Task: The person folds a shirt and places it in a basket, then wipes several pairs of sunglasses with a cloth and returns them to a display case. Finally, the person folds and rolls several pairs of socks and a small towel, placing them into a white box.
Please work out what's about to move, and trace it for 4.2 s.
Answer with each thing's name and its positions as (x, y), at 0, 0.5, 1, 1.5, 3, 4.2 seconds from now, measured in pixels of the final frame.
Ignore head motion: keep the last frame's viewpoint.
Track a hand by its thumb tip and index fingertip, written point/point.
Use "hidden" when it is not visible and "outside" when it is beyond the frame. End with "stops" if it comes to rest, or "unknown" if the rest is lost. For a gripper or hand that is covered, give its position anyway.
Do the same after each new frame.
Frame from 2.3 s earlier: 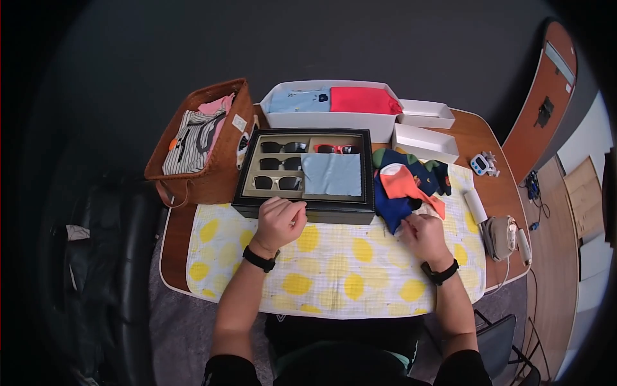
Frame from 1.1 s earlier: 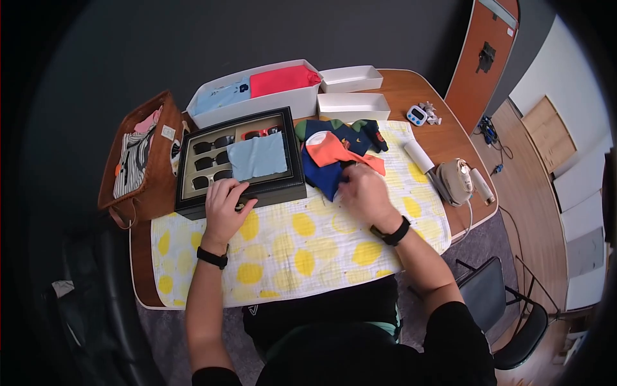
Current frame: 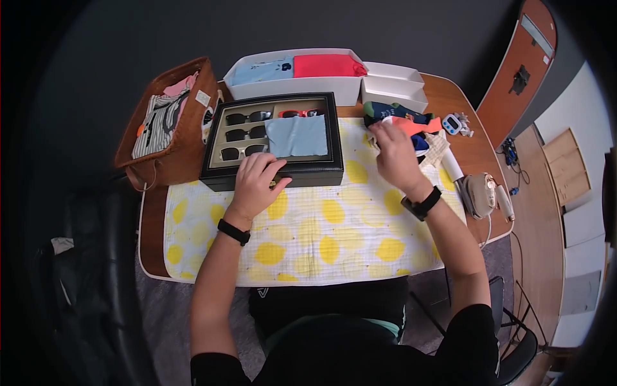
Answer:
black sunglasses display case: (273, 140) (273, 140) (273, 140) (273, 140) (322, 228) (320, 230)
light blue cleaning cloth: (297, 136) (308, 133) (399, 149) (399, 157) (420, 174) (420, 174)
white-framed sunglasses: hidden hidden (308, 149) (308, 149) (356, 247) (355, 245)
left hand: (285, 180)/(282, 164) (297, 142)/(292, 127) (389, 159)/(394, 147) (203, 173)/(186, 163) (260, 289)/(240, 250) (230, 237)/(250, 228)
right hand: (384, 151)/(373, 129) (362, 162)/(364, 161) (431, 137)/(441, 124) (362, 171)/(363, 156) (412, 234)/(409, 217) (387, 234)/(392, 211)

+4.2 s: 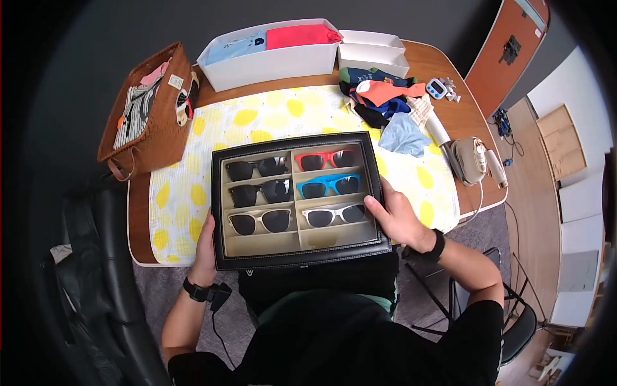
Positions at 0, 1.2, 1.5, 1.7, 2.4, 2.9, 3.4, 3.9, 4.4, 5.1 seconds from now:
black sunglasses display case: (299, 201) (291, 183) (292, 174) (293, 158) (292, 150) stops
light blue cleaning cloth: (403, 136) (403, 136) (403, 136) (403, 136) (403, 136) (403, 136) (387, 139) (401, 140) (306, 103) (306, 88)
white-framed sunglasses: (335, 215) (334, 195) stops
left hand: (206, 215)/(227, 205) (198, 231)/(194, 179) (193, 132)/(182, 103) (195, 91)/(196, 70) (222, 84)/(226, 71) (201, 119)/(202, 107) (204, 163)/(207, 159) (206, 163)/(209, 159) (314, 139)/(305, 109) (276, 76)/(284, 79)
right hand: (365, 201)/(372, 177) (385, 220)/(390, 163) (384, 126)/(380, 100) (371, 127)/(384, 99) (366, 161)/(371, 156) (369, 159)/(373, 152) (402, 132)/(390, 116) (411, 129)/(410, 127) (319, 90)/(319, 94) (318, 74)/(304, 77)

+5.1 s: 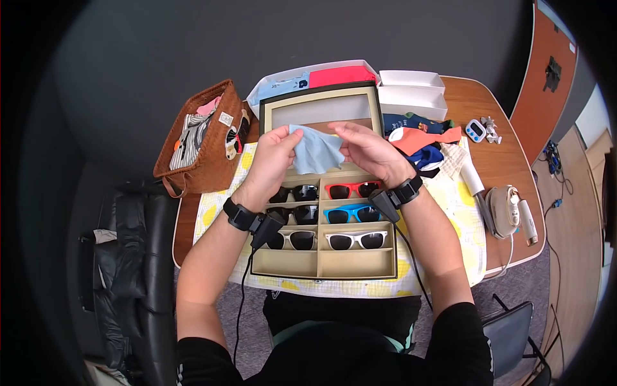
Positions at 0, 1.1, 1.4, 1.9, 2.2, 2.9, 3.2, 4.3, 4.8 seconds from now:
light blue cleaning cloth: (314, 150) (299, 153) (299, 152) (308, 151) (313, 151) (319, 174) (349, 138) (357, 123) hidden
white-framed sunglasses: (356, 240) (356, 240) (356, 240) (356, 240) (356, 240) (356, 240) (356, 240) (318, 181) (275, 149)
left hand: (300, 131)/(309, 133) (290, 140)/(297, 126) (292, 139)/(299, 126) (291, 139)/(295, 130) (296, 141)/(296, 135) (312, 153)/(312, 149) (303, 172)/(308, 167) (313, 190)/(313, 189) (274, 152)/(273, 155)
right hand: (337, 128)/(329, 129) (324, 155)/(322, 134) (326, 152)/(322, 136) (332, 143)/(331, 139) (335, 142)/(338, 139) (317, 168)/(316, 161) (358, 130)/(357, 132) (378, 116)/(381, 120) (323, 177)/(303, 154)

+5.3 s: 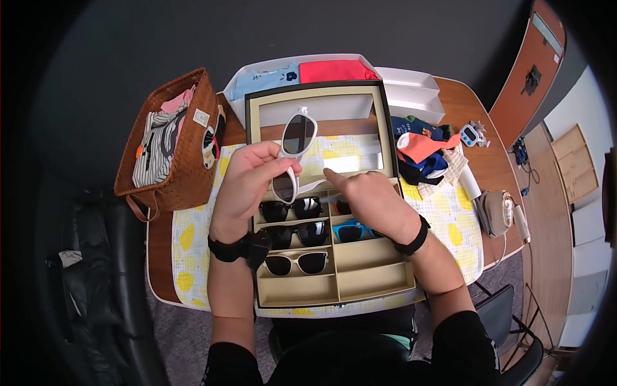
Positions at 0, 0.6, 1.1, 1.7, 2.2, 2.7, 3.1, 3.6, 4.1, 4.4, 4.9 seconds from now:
light blue cleaning cloth: hidden hidden hidden (364, 157) (367, 145) (326, 160) (347, 147) (323, 153) (325, 154) (336, 144) (328, 150)
white-framed sunglasses: (291, 158) (314, 185) (287, 152) (266, 135) (305, 151) (313, 175) (320, 170) (312, 183) (310, 175) (319, 172) (313, 178)
left hand: (285, 160)/(292, 162) (309, 187)/(312, 190) (279, 156)/(287, 157) (245, 133)/(270, 136) (290, 152)/(315, 155) (307, 160)/(323, 177) (312, 167)/(329, 188) (308, 163)/(321, 181) (305, 161)/(316, 182) (314, 169)/(318, 190) (309, 166)/(318, 188)
right hand: (354, 197)/(329, 164) (371, 173)/(355, 122) (352, 212)/(318, 177) (368, 142)/(363, 153) (377, 136)/(367, 148) (328, 195)/(327, 178) (344, 183)/(346, 161) (327, 199)/(323, 167) (317, 215)/(317, 169) (320, 208)/(328, 160) (318, 212)/(323, 162)

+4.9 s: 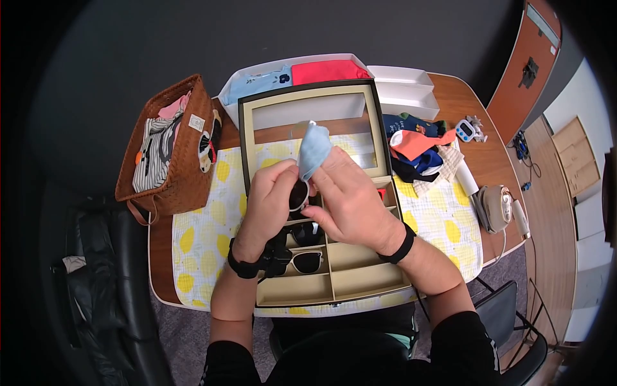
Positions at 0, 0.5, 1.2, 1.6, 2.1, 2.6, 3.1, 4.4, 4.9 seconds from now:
light blue cleaning cloth: (313, 151) (323, 146) (327, 134) (327, 141) (323, 135) (311, 151) (310, 149) (309, 158) (329, 150)
white-framed sunglasses: (300, 179) (297, 162) (305, 170) (296, 165) (304, 171) (289, 172) (287, 163) (294, 169) (316, 170)
left hand: (296, 167)/(305, 188) (285, 159)/(305, 174) (296, 169)/(312, 189) (284, 162)/(305, 180) (293, 170)/(310, 188) (283, 166)/(304, 183) (272, 160)/(297, 176) (284, 164)/(303, 177) (308, 191)/(315, 186)
right hand: (306, 212)/(308, 163) (314, 197)/(318, 158) (323, 182)/(330, 148) (318, 191)/(328, 155) (320, 185)/(325, 150) (305, 209)/(305, 170) (307, 203)/(312, 161) (307, 208)/(313, 173) (323, 182)/(331, 166)

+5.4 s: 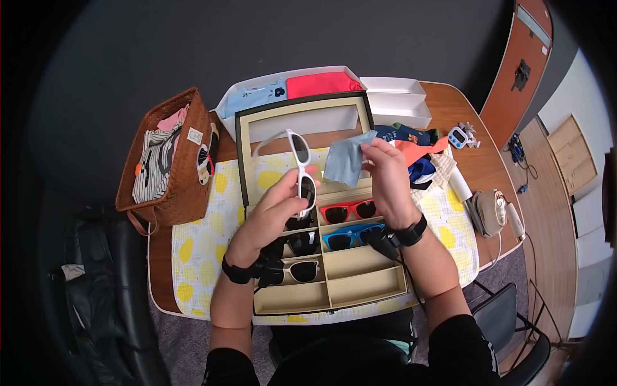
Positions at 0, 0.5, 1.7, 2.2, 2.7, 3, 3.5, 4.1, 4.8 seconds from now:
light blue cleaning cloth: (346, 160) (342, 165) (316, 169) (316, 175) (319, 171) (309, 183) (315, 178) (322, 168) (323, 170)
white-framed sunglasses: (303, 170) (285, 156) (304, 155) (282, 145) (306, 155) (287, 148) (301, 153) (298, 152) (305, 155)
left hand: (305, 201)/(316, 170) (308, 197)/(295, 151) (315, 205)/(309, 155) (304, 190)/(288, 139) (319, 211)/(312, 158) (308, 195)/(293, 145) (312, 204)/(304, 151) (314, 206)/(309, 151) (317, 211)/(314, 155)
right hand: (363, 147)/(358, 146) (351, 154)/(344, 155) (330, 194)/(318, 175) (329, 192)/(316, 184) (331, 190)/(321, 180) (323, 198)/(312, 192) (326, 197)/(317, 187) (334, 186)/(327, 179) (337, 187)/(326, 180)

